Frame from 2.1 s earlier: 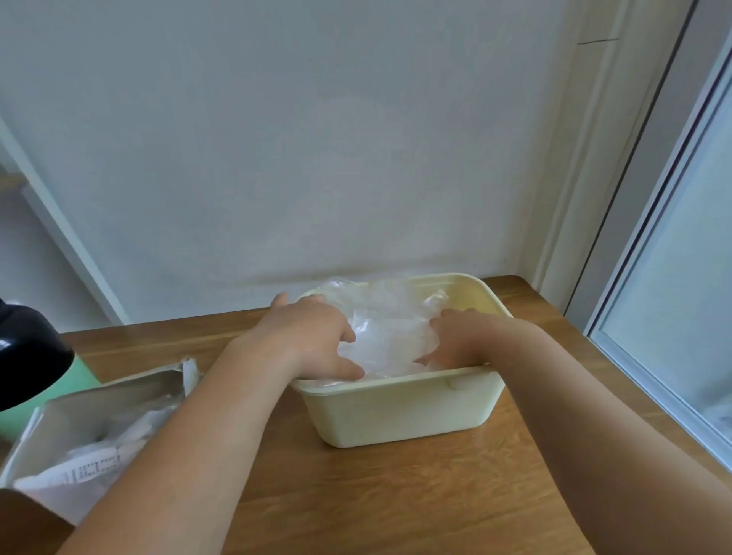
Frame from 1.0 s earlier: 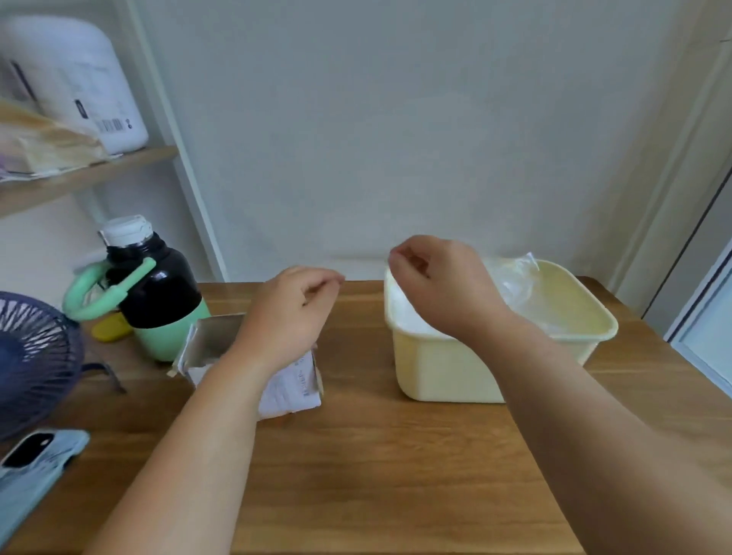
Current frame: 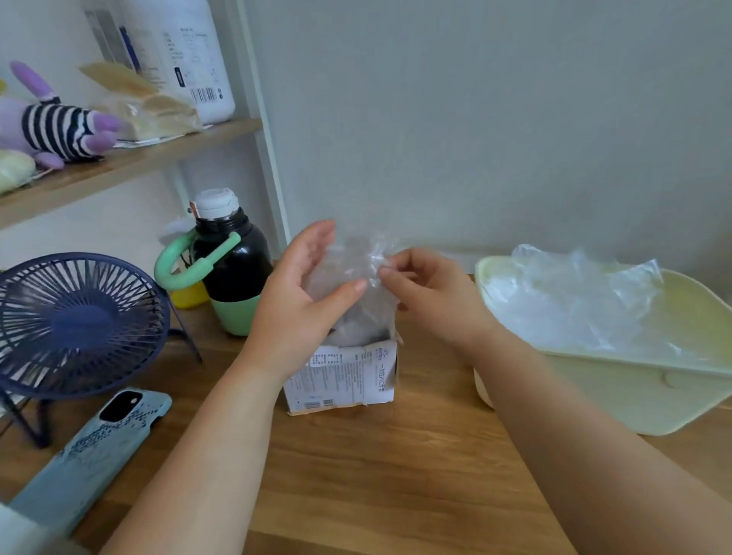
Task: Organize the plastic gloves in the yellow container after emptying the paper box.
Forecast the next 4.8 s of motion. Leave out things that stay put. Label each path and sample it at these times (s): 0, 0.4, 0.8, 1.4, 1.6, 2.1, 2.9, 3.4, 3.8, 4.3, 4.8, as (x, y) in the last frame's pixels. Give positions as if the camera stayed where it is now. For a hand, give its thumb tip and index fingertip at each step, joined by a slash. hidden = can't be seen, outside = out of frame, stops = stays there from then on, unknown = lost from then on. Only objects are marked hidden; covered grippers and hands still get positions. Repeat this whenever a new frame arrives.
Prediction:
clear plastic glove: (355, 280) (403, 238) (561, 298) (555, 302) (573, 304) (556, 313) (627, 321) hidden hidden hidden hidden
clear plastic glove: hidden hidden hidden (441, 321) (456, 376) (456, 376) (514, 278) (602, 304) (601, 305) (567, 317) (571, 320)
left hand: (366, 279)/(341, 221) (377, 220)/(384, 205) (556, 224)/(556, 214) (459, 209)/(448, 183) (575, 284)/(557, 246) (528, 334)/(550, 326) (553, 218)/(544, 186) (596, 276)/(582, 287) (594, 305)/(574, 299) (530, 339)/(551, 317) (549, 287)/(558, 282)
right hand: (375, 265)/(377, 276) (437, 240)/(451, 247) (600, 199)/(601, 215) (682, 298)/(680, 284) (687, 311)/(686, 296) (592, 355)/(571, 306) (581, 215)/(600, 233) (674, 281)/(680, 298) (652, 277)/(685, 235) (607, 341)/(590, 315) (599, 293)/(593, 299)

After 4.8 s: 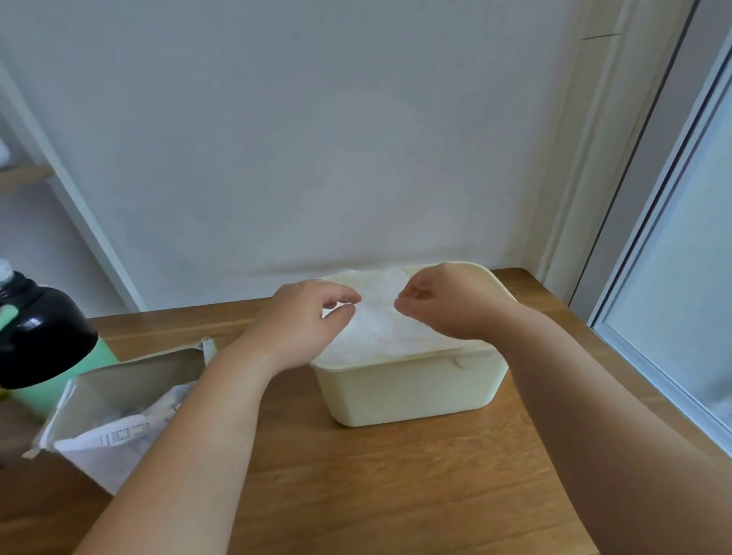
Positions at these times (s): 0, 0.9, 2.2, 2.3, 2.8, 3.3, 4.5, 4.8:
clear plastic glove: hidden (150, 402) (328, 271) (323, 278) (300, 230) (398, 297) (399, 302) (380, 296)
left hand: (355, 301)/(368, 293) (178, 396)/(189, 389) (315, 257)/(331, 229) (296, 252)/(315, 221) (316, 259)/(270, 186) (389, 331)/(378, 344) (393, 309)/(395, 315) (388, 347)/(388, 333)
right hand: (397, 298)/(399, 303) (200, 374)/(188, 352) (360, 260)/(355, 251) (361, 270)/(354, 262) (339, 220)/(339, 213) (450, 304)/(449, 292) (400, 354)/(406, 358) (392, 366)/(390, 366)

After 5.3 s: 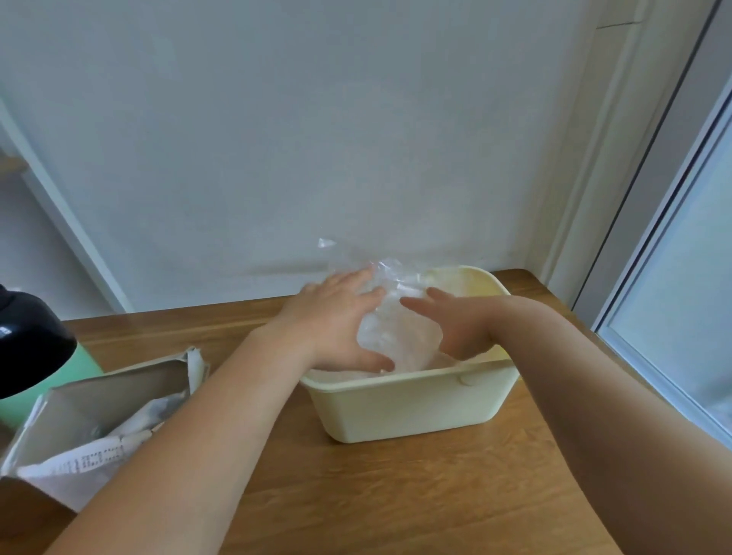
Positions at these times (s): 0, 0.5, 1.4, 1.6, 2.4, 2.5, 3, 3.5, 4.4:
clear plastic glove: (395, 315) (401, 332) (318, 360) (318, 360) (318, 360) (318, 360) hidden hidden hidden
clear plastic glove: hidden hidden hidden (112, 434) (207, 297) (267, 274) (408, 325) (411, 329) (430, 338)
left hand: (393, 359)/(390, 280) (389, 369)/(387, 332) (170, 408)/(161, 431) (155, 417)/(164, 428) (244, 274)/(226, 237) (269, 265)/(260, 229) (368, 337)/(371, 326) (385, 356)/(401, 336) (271, 314)/(284, 315)
right hand: (416, 374)/(398, 292) (424, 372)/(408, 309) (173, 369)/(162, 344) (186, 385)/(171, 364) (292, 275)/(262, 259) (351, 253)/(324, 243) (463, 310)/(467, 283) (429, 293)/(388, 281) (335, 285)/(324, 274)

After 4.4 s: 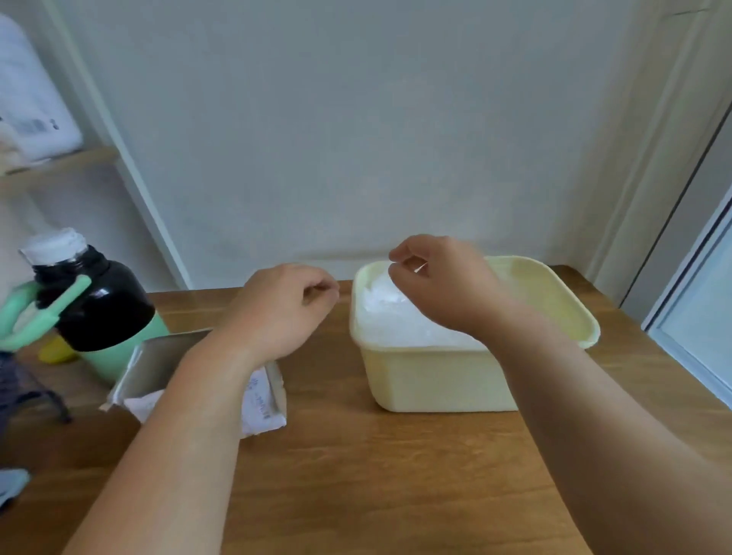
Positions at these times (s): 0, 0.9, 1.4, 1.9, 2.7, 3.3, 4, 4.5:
clear plastic glove: hidden (234, 337) (316, 267) (445, 231) (410, 252) (389, 249) (444, 302) (446, 306)
left hand: (329, 286)/(339, 289) (224, 310)/(225, 288) (323, 274)/(307, 238) (452, 210)/(467, 213) (381, 205)/(386, 224) (372, 177)/(378, 162) (454, 337)/(450, 302) (442, 299)/(440, 290)
right hand: (389, 261)/(378, 253) (229, 331)/(221, 290) (316, 230)/(333, 254) (510, 180)/(493, 153) (442, 227)/(430, 141) (414, 199)/(420, 185) (466, 276)/(462, 240) (470, 298)/(471, 254)

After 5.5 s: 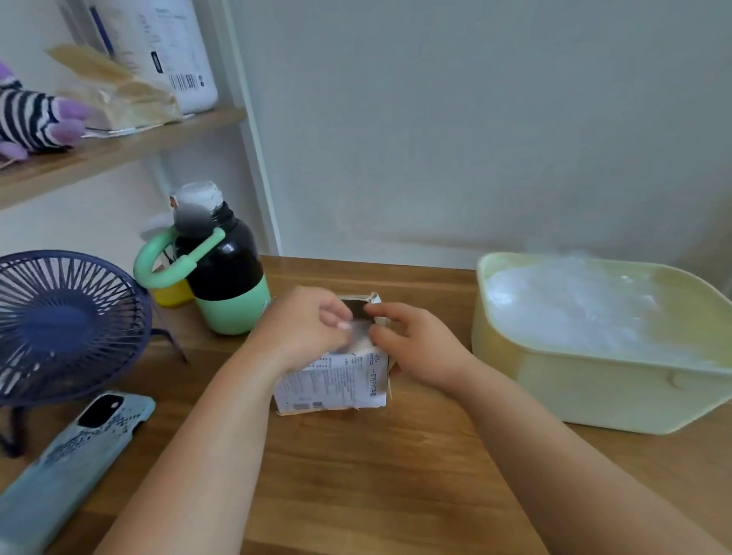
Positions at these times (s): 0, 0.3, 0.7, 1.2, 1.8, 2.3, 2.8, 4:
clear plastic glove: (357, 335) (347, 301) (508, 216) outside outside (671, 272) (661, 303) (677, 317)
left hand: (353, 325)/(359, 308) (362, 264)/(373, 233) (442, 200)/(387, 202) (597, 185)/(626, 185) (597, 236)/(595, 221) (524, 213)/(514, 181) (595, 347)/(580, 309) (368, 273)/(379, 284)
right hand: (370, 325)/(358, 300) (368, 293)/(367, 241) (462, 210)/(476, 224) (643, 188)/(604, 150) (672, 197)/(631, 208) (646, 238)/(685, 255) (686, 292)/(700, 234) (422, 279)/(410, 264)

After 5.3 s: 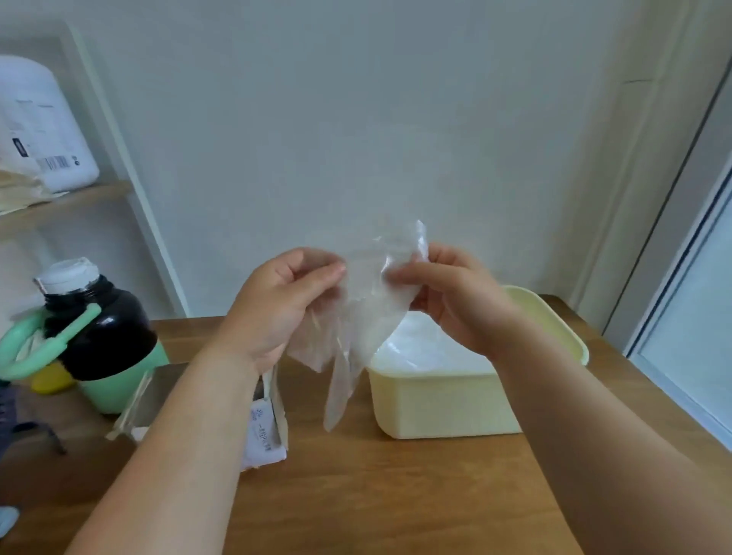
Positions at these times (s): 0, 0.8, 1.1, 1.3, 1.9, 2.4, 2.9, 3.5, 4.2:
clear plastic glove: (360, 303) (472, 323) (470, 325) (455, 324) (455, 336) stops
clear plastic glove: hidden hidden hidden hidden hidden hidden (242, 386) (280, 304) (414, 294)
left hand: (345, 269)/(346, 264) (456, 327)/(447, 318) (454, 324)/(453, 301) (456, 354)/(443, 325) (437, 317)/(445, 314) (228, 344)/(239, 350) (248, 381)/(249, 368) (279, 273)/(238, 232) (379, 243)/(378, 226)
right hand: (388, 277)/(377, 274) (514, 320)/(508, 329) (496, 293)/(485, 267) (459, 348)/(448, 303) (465, 307)/(460, 293) (276, 342)/(272, 323) (259, 380)/(251, 356) (302, 296)/(309, 301) (474, 258)/(478, 255)

